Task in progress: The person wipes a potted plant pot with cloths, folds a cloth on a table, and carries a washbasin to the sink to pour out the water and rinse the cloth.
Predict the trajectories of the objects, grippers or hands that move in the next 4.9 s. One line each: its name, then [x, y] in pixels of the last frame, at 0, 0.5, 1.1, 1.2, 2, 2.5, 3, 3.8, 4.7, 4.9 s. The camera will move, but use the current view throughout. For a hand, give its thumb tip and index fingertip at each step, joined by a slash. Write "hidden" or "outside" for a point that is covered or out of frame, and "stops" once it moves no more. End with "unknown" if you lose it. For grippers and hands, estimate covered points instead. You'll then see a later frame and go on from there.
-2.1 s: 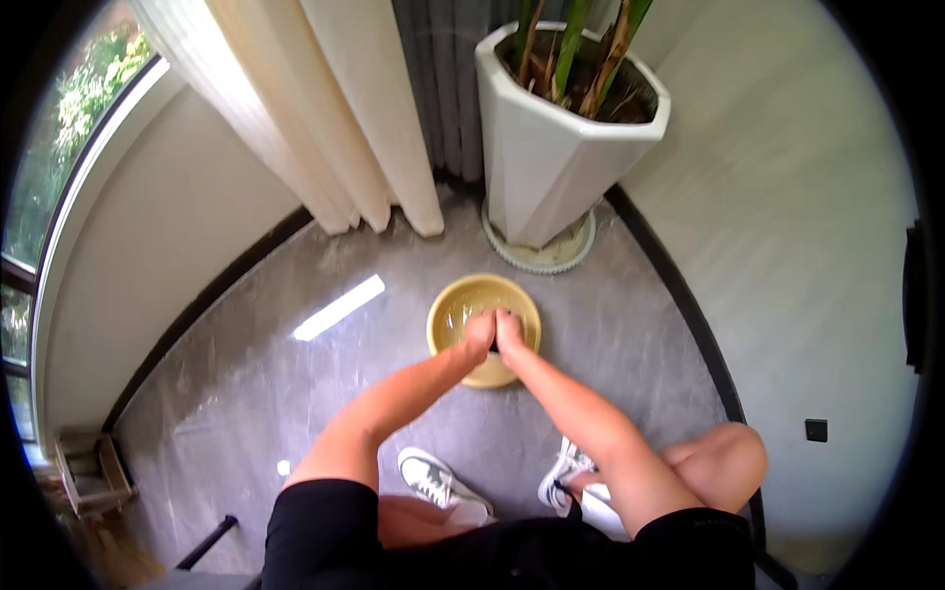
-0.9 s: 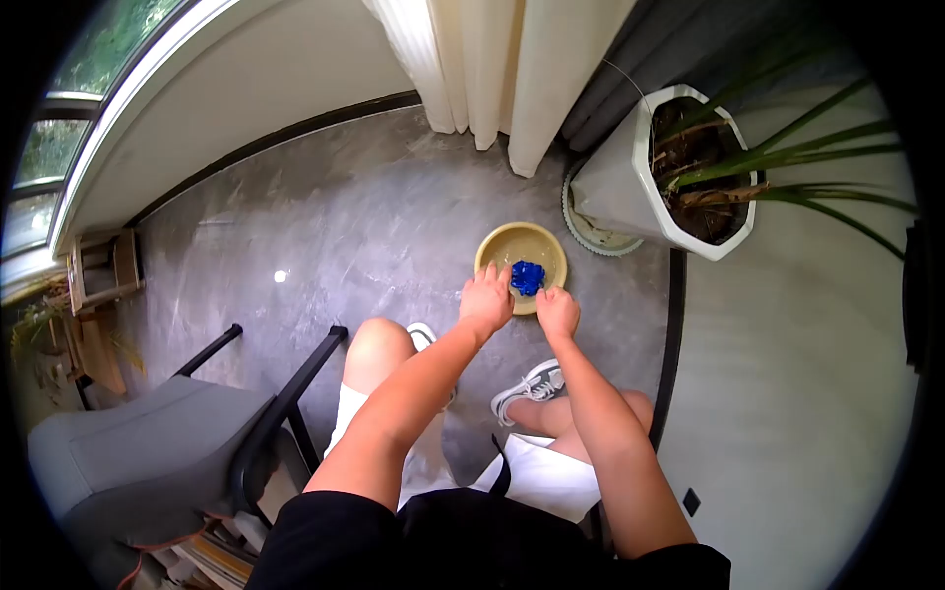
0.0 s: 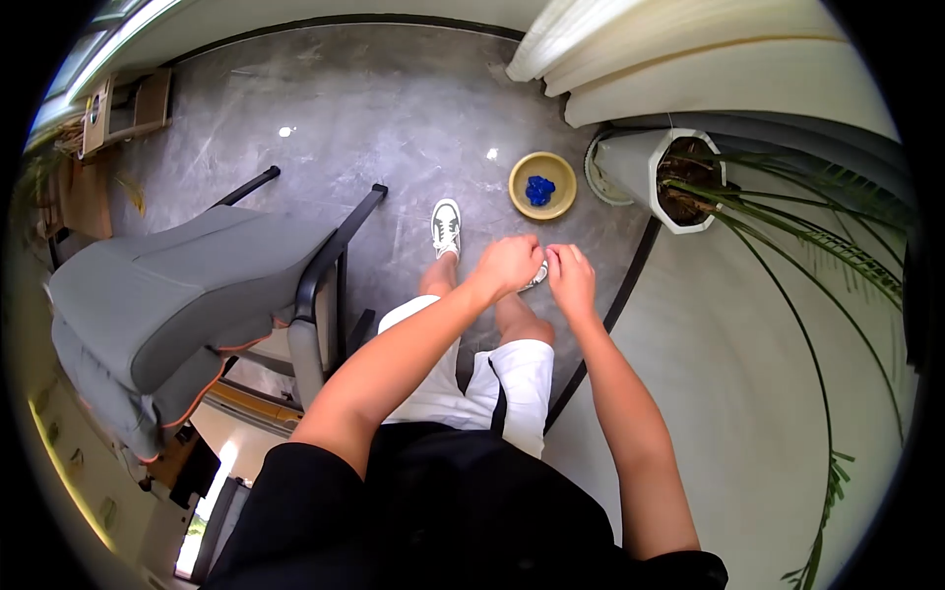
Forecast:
gray-blue cloth: hidden [351, 469] [351, 469] [351, 469] [338, 457] [359, 414] [511, 305] [571, 255] [634, 208] [635, 217]
left hand: [538, 251]/[532, 247] [404, 318]/[391, 287] [338, 485]/[329, 481] [343, 493]/[335, 491] [338, 486]/[334, 473] [330, 472]/[335, 437] [505, 312]/[510, 295] [600, 250]/[599, 251] [623, 186]/[636, 190] [624, 198]/[634, 199]
right hand: [551, 254]/[553, 252] [419, 310]/[414, 283] [332, 490]/[318, 488] [340, 494]/[328, 496] [324, 483]/[323, 463] [343, 433]/[344, 422] [544, 343]/[537, 311] [596, 273]/[598, 269] [650, 245]/[652, 249] [656, 255]/[661, 255]

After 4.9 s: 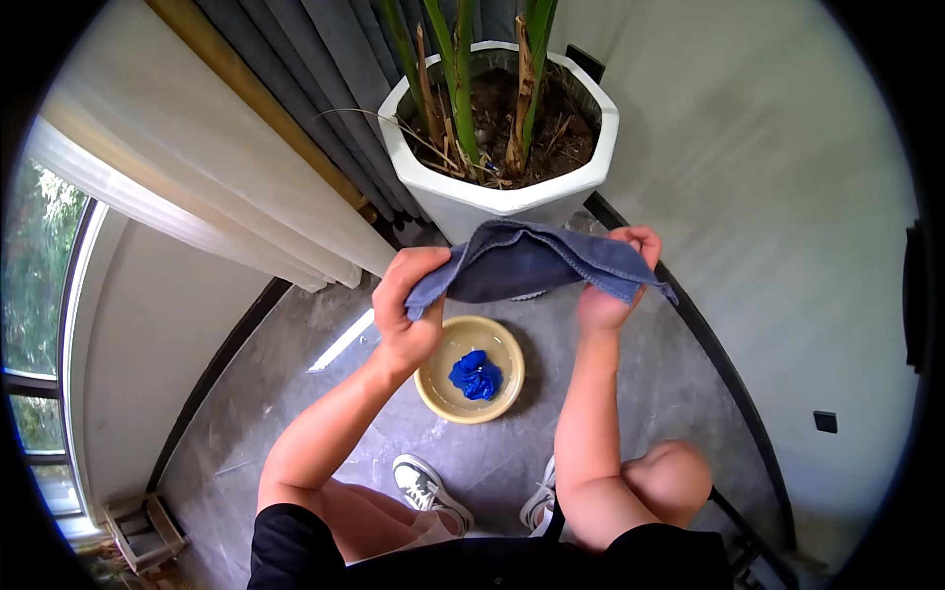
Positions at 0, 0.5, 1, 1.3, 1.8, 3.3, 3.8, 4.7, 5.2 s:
gray-blue cloth: [532, 261] [510, 228] [505, 214] [504, 207] [473, 207] [493, 234] [505, 241] [501, 253] [482, 225]
left hand: [444, 273]/[441, 252] [451, 219]/[434, 214] [515, 224]/[472, 181] [518, 213]/[476, 172] [430, 201]/[390, 156] [463, 236]/[433, 206] [494, 249]/[455, 227] [497, 257]/[462, 239] [467, 224]/[414, 194]
right hand: [630, 248]/[635, 235] [585, 210]/[600, 211] [526, 216]/[584, 178] [531, 208]/[571, 170] [449, 218]/[477, 193] [488, 244]/[556, 217] [514, 248]/[565, 219] [506, 254]/[559, 230] [482, 226]/[556, 194]

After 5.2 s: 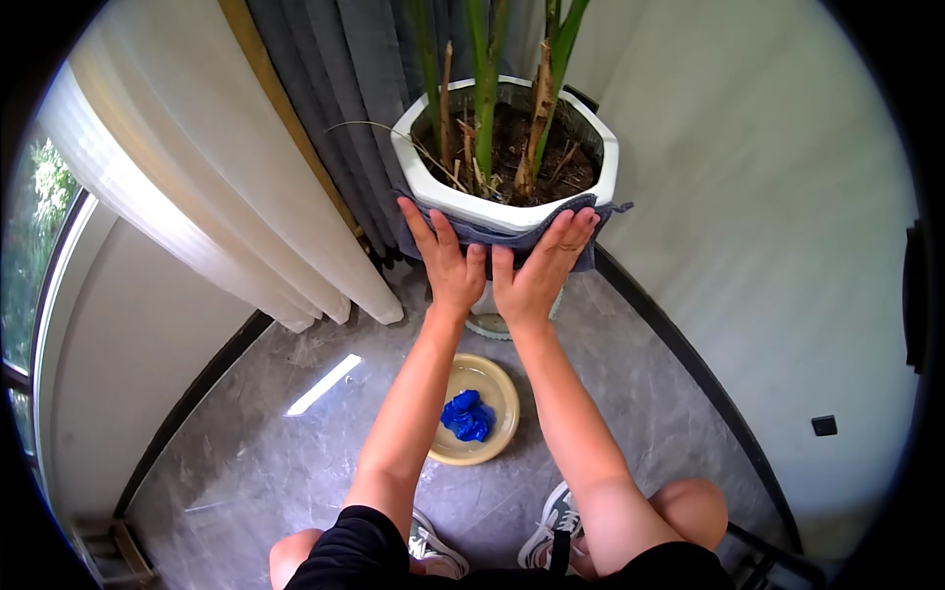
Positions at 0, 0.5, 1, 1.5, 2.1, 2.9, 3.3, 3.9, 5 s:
gray-blue cloth: [499, 240] [477, 281] [479, 296] [472, 257] [500, 222] [529, 262] [486, 300] [505, 297] [25, 363]
left hand: [478, 244]/[430, 208] [459, 274]/[425, 244] [458, 285]/[435, 265] [452, 248]/[404, 213] [498, 224]/[455, 176] [553, 316]/[508, 231] [432, 294]/[478, 234] [469, 293]/[437, 239] unknown
right hand: [495, 245]/[571, 211] [477, 297]/[520, 275] unknown

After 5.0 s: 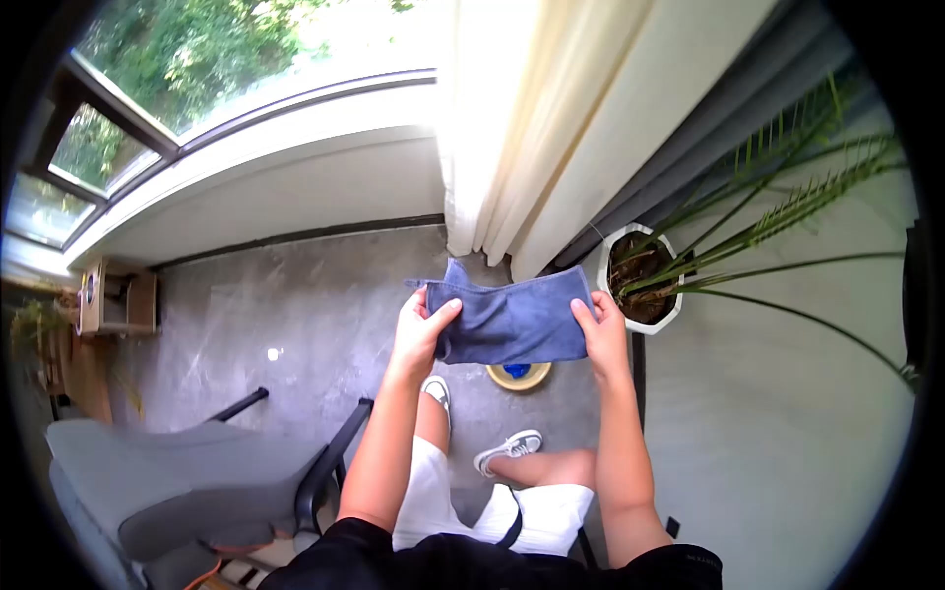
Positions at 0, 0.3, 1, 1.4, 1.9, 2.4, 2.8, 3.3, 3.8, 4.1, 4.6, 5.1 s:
gray-blue cloth: [511, 319] [486, 314] [126, 362] [173, 554] outside hidden hidden outside outside outside stops
left hand: [459, 300]/[454, 285] [387, 333]/[375, 320] unknown
right hand: [573, 302]/[574, 300] [624, 325]/[625, 309] outside [120, 554]/[185, 441] unknown

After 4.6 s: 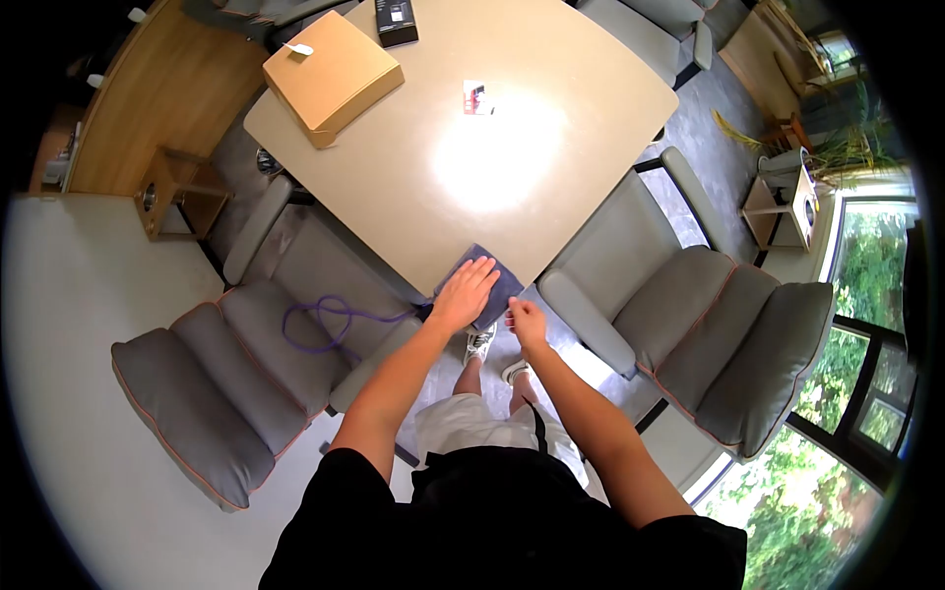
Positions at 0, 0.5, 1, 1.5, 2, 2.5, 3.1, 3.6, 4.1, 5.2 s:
yellow plastic washbasin: [524, 440] [524, 440] [524, 440] [524, 440] [524, 440] [524, 440] [524, 440] [524, 440] [525, 439] [653, 491]
bright blue cloth: [521, 436] [521, 436] [521, 436] [521, 436] [521, 436] [521, 436] [521, 436] [521, 436] [523, 436] [647, 490]
left hand: [485, 289]/[493, 270] [494, 323]/[502, 283] [490, 284]/[496, 257] [491, 289]/[499, 261] [553, 410]/[556, 404] [554, 469]/[552, 463] [542, 436]/[540, 434] [539, 436]/[548, 432] [540, 430]/[547, 426] [667, 488]/[665, 481]
right hand: [512, 299]/[512, 306] [515, 283]/[518, 288] [482, 308]/[506, 276] [488, 316]/[509, 284] [570, 437]/[582, 431] [529, 511]/[527, 508] [513, 472]/[510, 473] [520, 458]/[518, 462] [523, 460]/[523, 461] [660, 519]/[662, 516]

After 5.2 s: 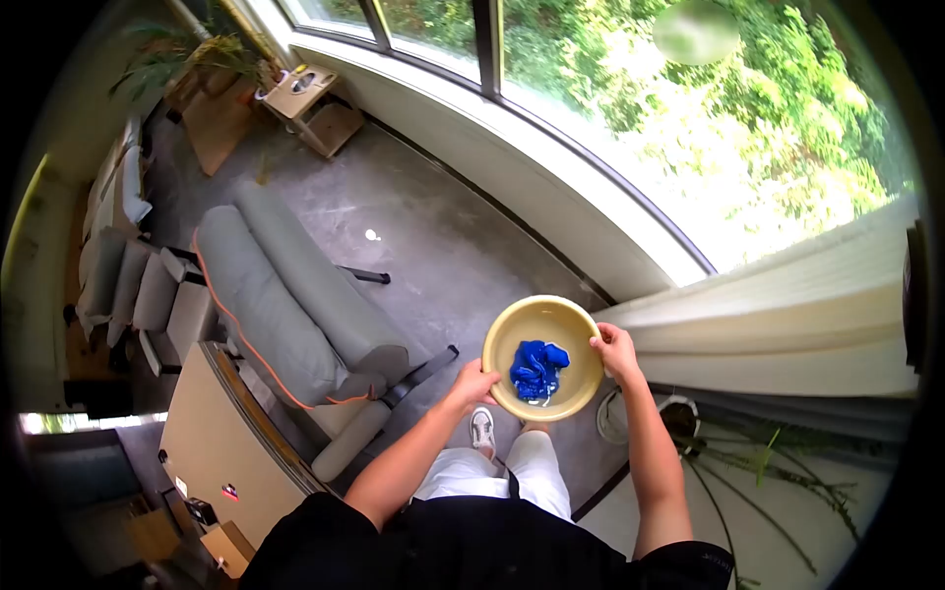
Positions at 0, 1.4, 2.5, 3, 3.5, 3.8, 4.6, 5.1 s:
yellow plastic washbasin: [542, 358] [349, 110] [219, 140] [189, 171] [173, 202] [167, 227] [167, 250] [160, 254]
bright blue cloth: [537, 370] [352, 122] [221, 147] [189, 182] [168, 201] [160, 227] [170, 252] [171, 259]
left hand: [499, 379]/[500, 371] [332, 138]/[331, 139] [211, 149]/[210, 152] [189, 175]/[187, 181] [178, 193]/[178, 201] [172, 218]/[171, 227] [172, 236]/[173, 246] [165, 238]/[165, 247]
right hand: [590, 342]/[589, 334] [352, 67]/[354, 71] [208, 122]/[197, 121] [187, 170]/[175, 182] [159, 199]/[156, 207] [154, 221]/[148, 226] [163, 244]/[158, 263] [168, 240]/[162, 267]

